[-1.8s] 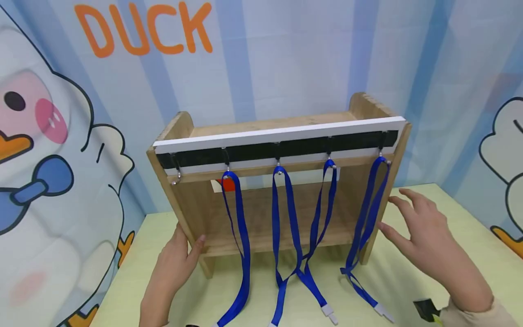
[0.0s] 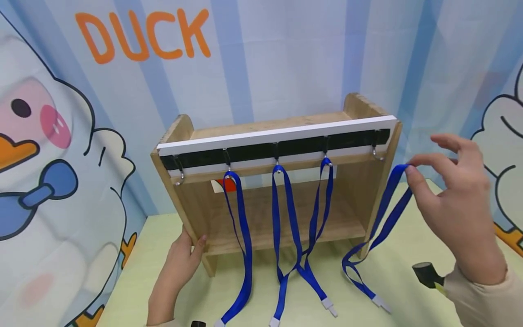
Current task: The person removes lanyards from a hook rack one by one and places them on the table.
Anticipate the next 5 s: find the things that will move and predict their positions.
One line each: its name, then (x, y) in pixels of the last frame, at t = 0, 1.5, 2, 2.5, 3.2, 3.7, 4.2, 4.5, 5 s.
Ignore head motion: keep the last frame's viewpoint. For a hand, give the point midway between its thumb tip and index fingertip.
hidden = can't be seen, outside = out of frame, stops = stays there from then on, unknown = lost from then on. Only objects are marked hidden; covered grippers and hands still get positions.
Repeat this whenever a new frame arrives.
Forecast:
blue lanyard: (377, 236) (399, 281) (397, 287) (395, 293) stops
right hand: (399, 168) (413, 231) (405, 240) (404, 246) (392, 247) (382, 247) (381, 249) (380, 248) (378, 239)

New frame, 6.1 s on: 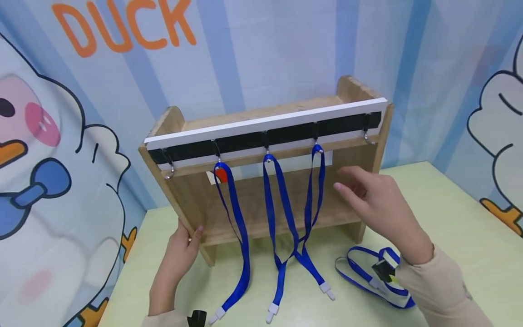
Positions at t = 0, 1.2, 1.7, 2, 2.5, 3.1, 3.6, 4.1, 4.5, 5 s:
blue lanyard: (311, 225) (314, 229) (327, 238) (335, 245) (348, 265) (343, 282) (329, 283) (323, 284) (319, 284) (319, 287)
right hand: (330, 180) (320, 164) (338, 181) (352, 194) (371, 224) (367, 246) (333, 248) (304, 247) (297, 244) (294, 252)

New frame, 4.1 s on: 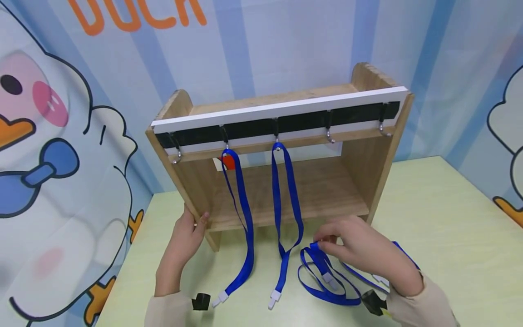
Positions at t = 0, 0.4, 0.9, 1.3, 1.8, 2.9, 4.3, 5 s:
blue lanyard: (327, 276) (322, 276) (323, 278) (322, 279) (312, 288) stops
blue lanyard: (288, 223) (288, 223) (288, 223) (288, 223) (288, 223) (288, 223) (279, 247) (269, 275)
right hand: (309, 238) (302, 236) (299, 243) (299, 244) (301, 222) (281, 166) (271, 194) (256, 245)

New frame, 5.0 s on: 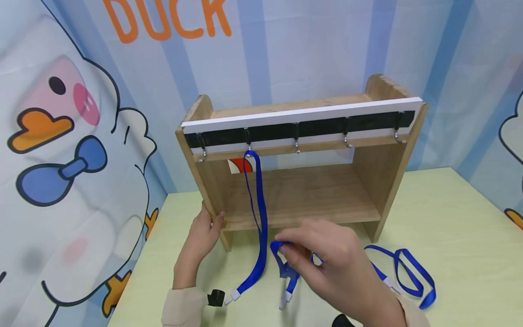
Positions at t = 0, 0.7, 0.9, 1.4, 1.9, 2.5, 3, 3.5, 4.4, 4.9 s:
blue lanyard: (286, 271) (277, 295) (279, 294) (285, 293) stops
right hand: (276, 240) (268, 273) (273, 273) (282, 260) (282, 250) (282, 247) (284, 247) (284, 242) (261, 193) (256, 171)

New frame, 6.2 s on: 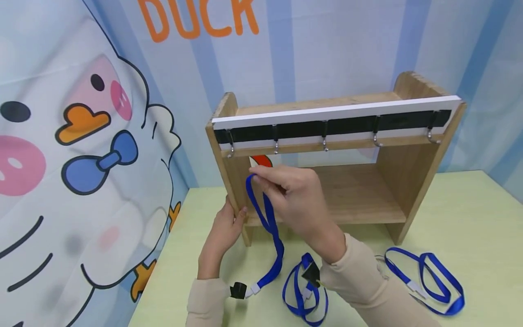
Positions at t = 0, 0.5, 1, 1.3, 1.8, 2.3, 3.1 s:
blue lanyard: (272, 234) (247, 251) (221, 267) (236, 271) (244, 276) (257, 286) (268, 280)
right hand: (253, 175) (220, 198) (206, 229) (223, 232) (231, 235) (242, 239) (273, 240)

